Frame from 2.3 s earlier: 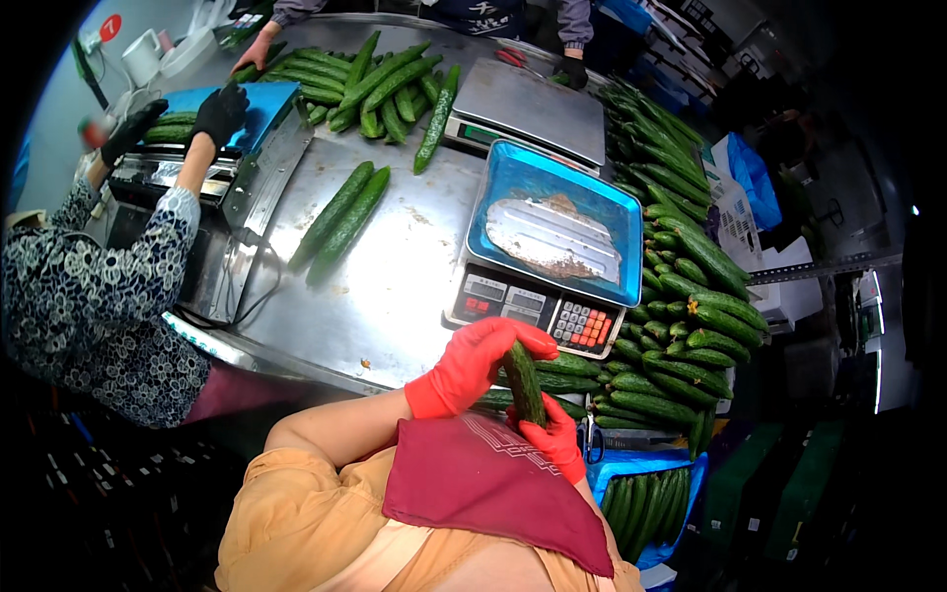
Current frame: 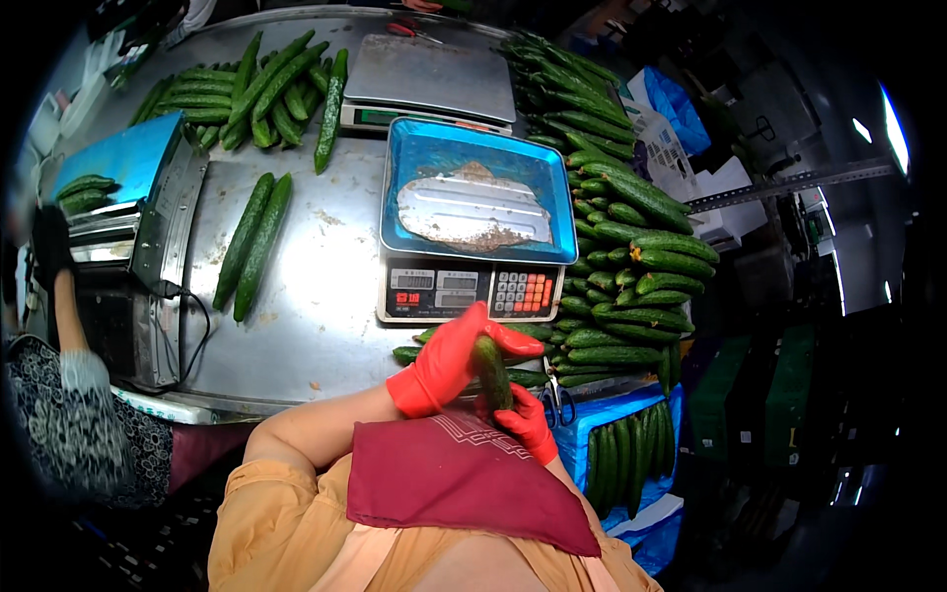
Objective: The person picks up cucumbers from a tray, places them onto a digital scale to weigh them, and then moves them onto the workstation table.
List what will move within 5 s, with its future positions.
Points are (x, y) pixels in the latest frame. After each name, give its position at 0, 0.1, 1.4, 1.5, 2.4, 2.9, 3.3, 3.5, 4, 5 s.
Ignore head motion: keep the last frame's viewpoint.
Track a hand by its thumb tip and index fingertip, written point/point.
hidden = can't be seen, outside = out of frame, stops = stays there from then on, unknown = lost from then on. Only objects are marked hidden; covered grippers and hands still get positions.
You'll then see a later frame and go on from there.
thick green cucumber: (493, 374) (493, 375) (485, 328) (464, 304) (303, 307) (451, 305) (443, 296) (433, 291) (454, 299) (430, 325)
slim dark green cucumber: hidden hidden hidden hidden (461, 392) (480, 285) (472, 289) (463, 284) (485, 305) (479, 318)
left hand: (479, 309)/(521, 351) (476, 303)/(526, 345) (498, 307)/(511, 269) (485, 309)/(504, 294) (292, 282)/(315, 264) (457, 285)/(481, 260) (450, 268)/(501, 262) (440, 255)/(496, 258) (476, 253)/(515, 284) (464, 310)/(482, 320)
right hand: (497, 417)/(491, 380) (497, 417)/(491, 380) (511, 377)/(478, 364) (506, 361)/(483, 341) (510, 410)/(503, 386) (479, 345)/(487, 306) (466, 349)/(481, 308) (484, 347)/(485, 319) (518, 260)/(528, 223) (594, 273)/(569, 266)

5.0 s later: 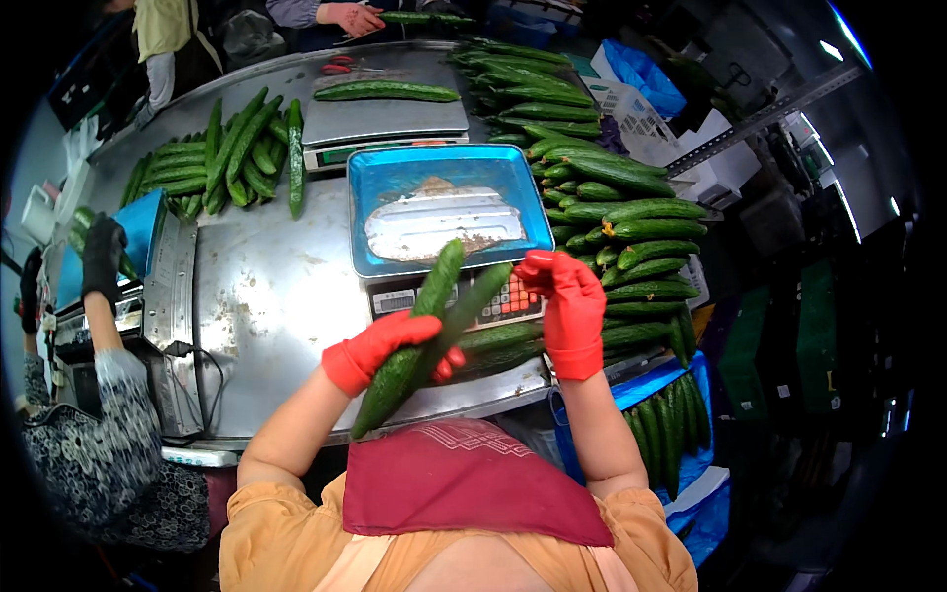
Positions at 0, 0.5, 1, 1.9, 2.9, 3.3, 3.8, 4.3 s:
thick green cucumber: (410, 340) (422, 200) (422, 221) (422, 221) (241, 279) (256, 301) stops
slim dark green cucumber: (456, 326) (400, 196) (402, 183) (410, 183) (226, 272) (240, 299) (242, 307) (242, 307)
long dark green cucumber: (488, 364) (488, 364) (488, 364) (488, 364) (488, 364) (465, 365) (468, 361) (490, 340)
left hand: (435, 321)/(463, 328) (447, 200)/(424, 173) (387, 171)/(364, 141) (417, 167)/(391, 148) (250, 284)/(216, 245) (259, 291)/(231, 269) (401, 348)/(417, 322) (422, 299)/(428, 267)
right hand: (563, 259)/(537, 257) (500, 320)/(483, 325) (501, 375)/(485, 379) (481, 383)/(463, 390) (510, 386)/(505, 380) (491, 388)/(486, 357) (503, 407)/(494, 404) (514, 421)/(497, 393)

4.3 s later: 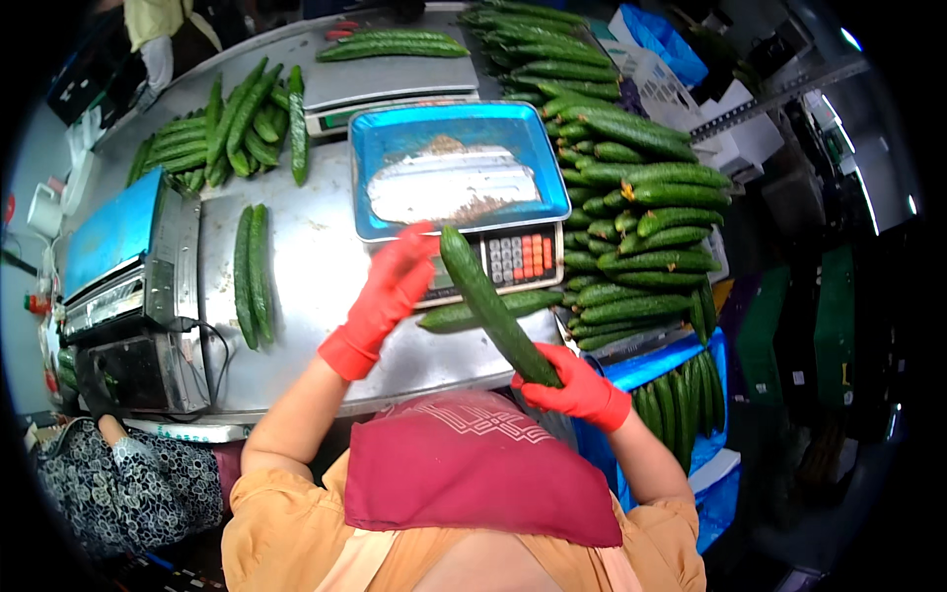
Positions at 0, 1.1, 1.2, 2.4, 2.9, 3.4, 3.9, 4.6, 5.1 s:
long dark green cucumber: (494, 311) (348, 314) (347, 314) (457, 301) (464, 311) (472, 308) (449, 262) (431, 167) (417, 184)
lighter green cucumber: (488, 309) (492, 331) (491, 338) (483, 287) (485, 276) (497, 277) (419, 250) (456, 173) (440, 192)
left hand: (428, 264)/(436, 230) (343, 297)/(364, 286) (338, 296)/(361, 284) (446, 250)/(487, 239) (431, 224)/(457, 198) (394, 199)/(430, 198) (401, 198)/(458, 192) (471, 185)/(442, 130) (381, 146)/(371, 145)
right hand: (525, 395)/(508, 365) (509, 339)/(513, 298) (509, 341)/(511, 298) (514, 327)/(462, 320) (509, 358)/(472, 334) (515, 358)/(481, 325) (489, 324)/(477, 270) (487, 336)/(465, 328) (482, 351)/(464, 347)

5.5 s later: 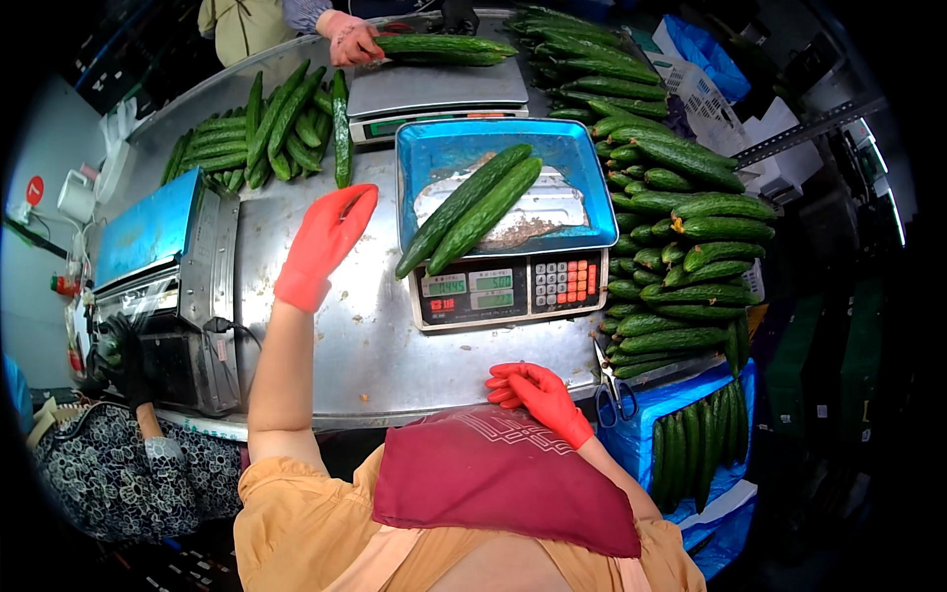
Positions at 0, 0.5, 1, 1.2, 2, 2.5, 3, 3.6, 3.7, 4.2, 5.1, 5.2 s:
long dark green cucumber: (460, 207) (460, 207) (468, 193) (468, 197) (473, 191) (465, 179) (439, 209) (502, 286) (496, 296) (331, 291) (288, 280) (282, 272)
lighter green cucumber: (485, 215) (485, 215) (488, 207) (489, 213) (502, 210) (488, 195) (469, 192) (487, 267) (480, 276) (325, 259) (301, 279) (295, 274)
left hand: (372, 201)/(373, 193) (427, 267)/(400, 286) (436, 268)/(425, 257) (445, 277)/(421, 275) (461, 233)/(445, 237) (484, 221)/(472, 158) (491, 187)/(482, 159) (478, 239)/(527, 248) (466, 251)/(520, 254) (345, 274)/(312, 235) (311, 290)/(272, 257) (306, 284)/(266, 252)
right hand: (512, 376)/(494, 371) (511, 379)/(492, 374) (507, 379)/(488, 375) (505, 378)/(486, 373) (502, 377)/(483, 373) (501, 376)/(482, 374) (511, 368)/(491, 362) (502, 329)/(509, 274) (523, 316)/(536, 258) (530, 357)/(512, 343) (508, 369)/(488, 365) (509, 368)/(488, 366)

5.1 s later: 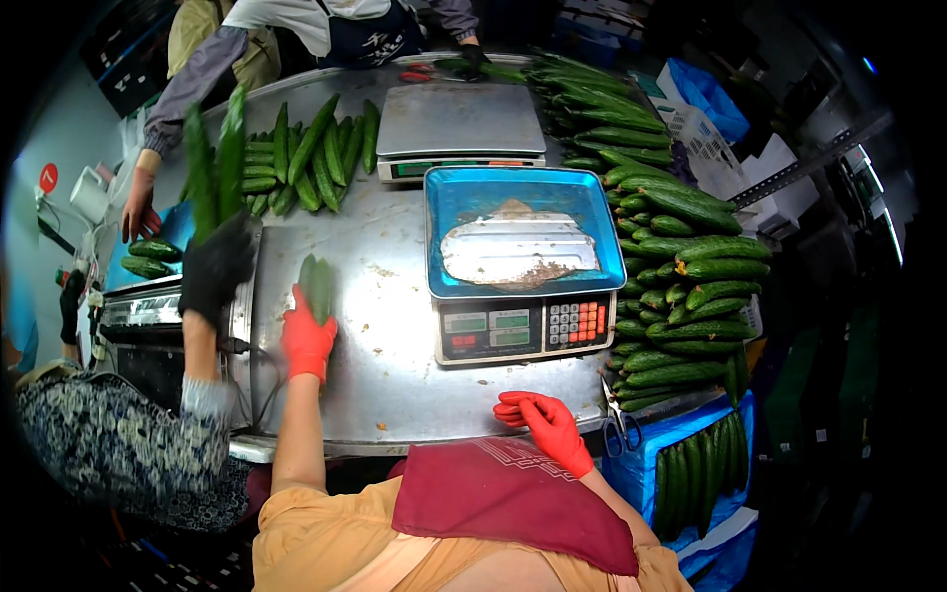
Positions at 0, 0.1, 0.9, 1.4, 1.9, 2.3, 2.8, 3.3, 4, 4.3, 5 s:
long dark green cucumber: (306, 308) (301, 299) (326, 298) (376, 311) (378, 329) (380, 333) (380, 333) (380, 333) (342, 283) (345, 291) (345, 291)
lighter green cucumber: (323, 308) (318, 302) (341, 300) (389, 314) (390, 329) (397, 335) (397, 335) (397, 335) (360, 279) stops
pair of green cucumbers: (216, 170) (216, 170) (216, 170) (216, 170) (216, 170) (309, 376) (317, 304) (308, 287) stops
left hand: (329, 319)/(292, 283) (325, 313)/(287, 278) (352, 303)/(314, 273) (399, 319)/(369, 278) (411, 337)/(368, 300) (329, 398)/(276, 366) (337, 321)/(288, 297) (391, 335)/(354, 291) (377, 293)/(352, 260) (327, 304)/(306, 286) (290, 315)/(289, 316)
right hand: (524, 402)/(503, 399) (524, 402)/(504, 399) (518, 401)/(500, 402) (517, 398)/(500, 399) (509, 398)/(492, 400) (500, 400)/(484, 404) stops

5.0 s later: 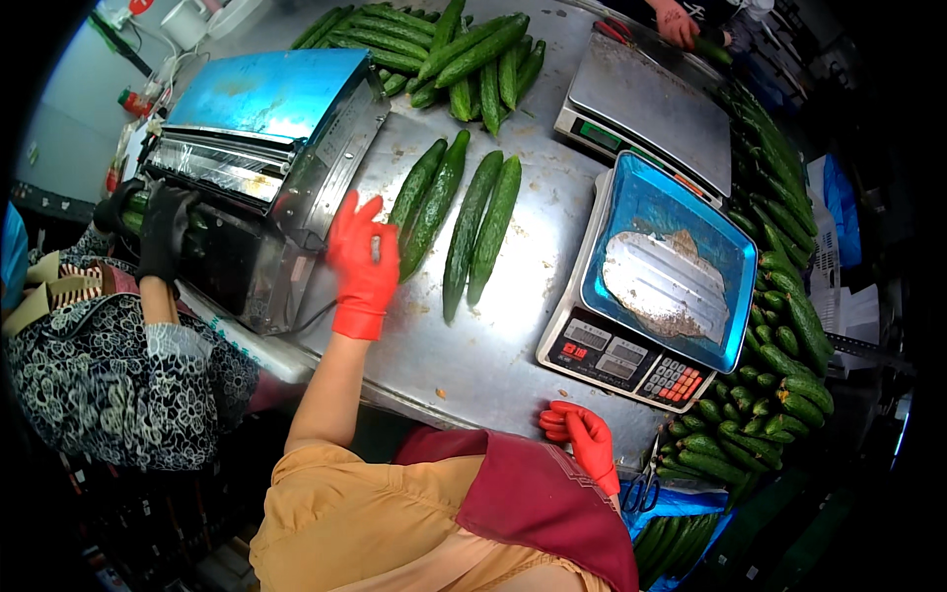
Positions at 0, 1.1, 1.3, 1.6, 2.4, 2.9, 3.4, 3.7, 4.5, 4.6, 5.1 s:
pair of cucumbers with yellow blossom tips: (806, 403) (806, 403) (806, 403) (806, 403) (806, 403) (805, 398) (812, 392) (829, 380) (696, 395) (688, 400) (658, 436)
left hand: (389, 230)/(387, 231) (536, 315)/(546, 312) (584, 371)/(598, 367) (595, 391)/(603, 389) (612, 423)/(618, 418) (609, 429)/(615, 421) (612, 437)/(618, 429) (684, 461)/(709, 420) (690, 374)/(707, 371) (683, 378)/(701, 377) (639, 437)/(649, 426)

